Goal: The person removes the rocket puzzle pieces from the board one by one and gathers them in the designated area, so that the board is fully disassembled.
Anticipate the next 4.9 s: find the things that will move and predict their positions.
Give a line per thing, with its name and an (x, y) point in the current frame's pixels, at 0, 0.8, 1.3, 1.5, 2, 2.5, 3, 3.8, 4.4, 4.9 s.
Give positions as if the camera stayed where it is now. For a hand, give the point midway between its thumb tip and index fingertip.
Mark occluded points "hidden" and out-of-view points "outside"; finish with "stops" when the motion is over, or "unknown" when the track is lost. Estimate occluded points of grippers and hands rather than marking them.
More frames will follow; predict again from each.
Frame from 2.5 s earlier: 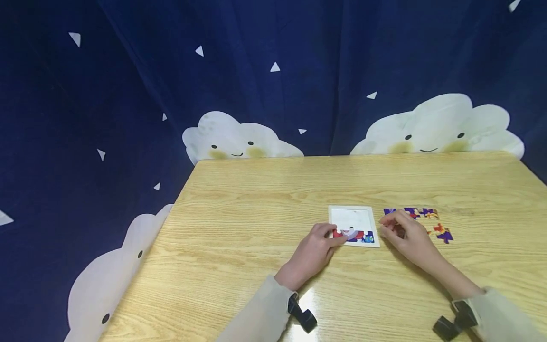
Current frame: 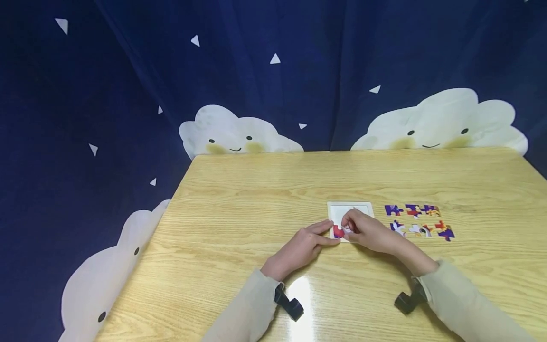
red corner puzzle piece: (339, 232) (340, 232) (341, 229) (341, 229) (345, 230) (358, 237) (373, 246) (397, 252) (402, 254) (404, 253)
right hand: (346, 231) (347, 232) (348, 227) (349, 227) (353, 228) (366, 234) (381, 241) (405, 246) (408, 248) (410, 249)

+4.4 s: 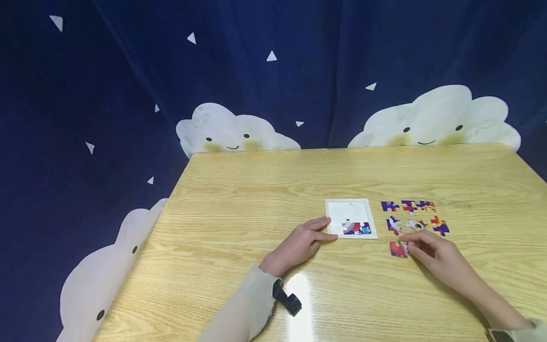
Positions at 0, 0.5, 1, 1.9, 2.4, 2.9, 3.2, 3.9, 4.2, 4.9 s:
right hand: (404, 243) (406, 244) (405, 242) (408, 246) (396, 241) (374, 232) (364, 229) (355, 227) stops

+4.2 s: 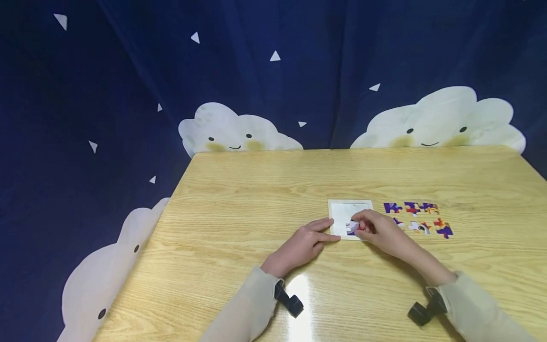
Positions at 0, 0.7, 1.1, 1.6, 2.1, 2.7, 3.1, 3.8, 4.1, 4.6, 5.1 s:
white and purple puzzle piece: (353, 227) (353, 227) (354, 227) (354, 229) (354, 229) (361, 229) (374, 234) (400, 242) (412, 245) (425, 249) (432, 249)
right hand: (356, 227) (355, 227) (355, 227) (357, 230) (360, 224) (365, 222) (377, 227) (401, 235) (414, 238) (428, 241) (434, 241)

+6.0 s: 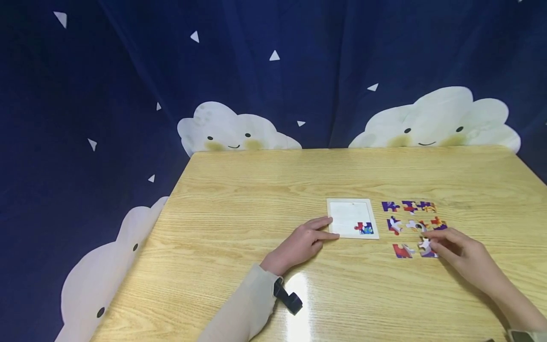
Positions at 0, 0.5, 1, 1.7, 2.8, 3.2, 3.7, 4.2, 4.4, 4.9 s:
right hand: (428, 239) (429, 241) (433, 241) (434, 234) (372, 228) (364, 229) (363, 229) (366, 231) (368, 232) (371, 227)

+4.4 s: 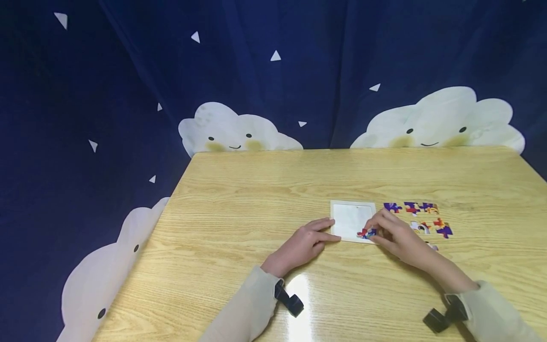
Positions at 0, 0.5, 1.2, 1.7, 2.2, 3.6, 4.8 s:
blue and red puzzle piece: (368, 233) (369, 233) (392, 237) (417, 242) (438, 246) (454, 252) (453, 251)
right hand: (370, 234) (372, 228) (395, 232) (419, 235) (440, 239) (457, 243) (452, 242)

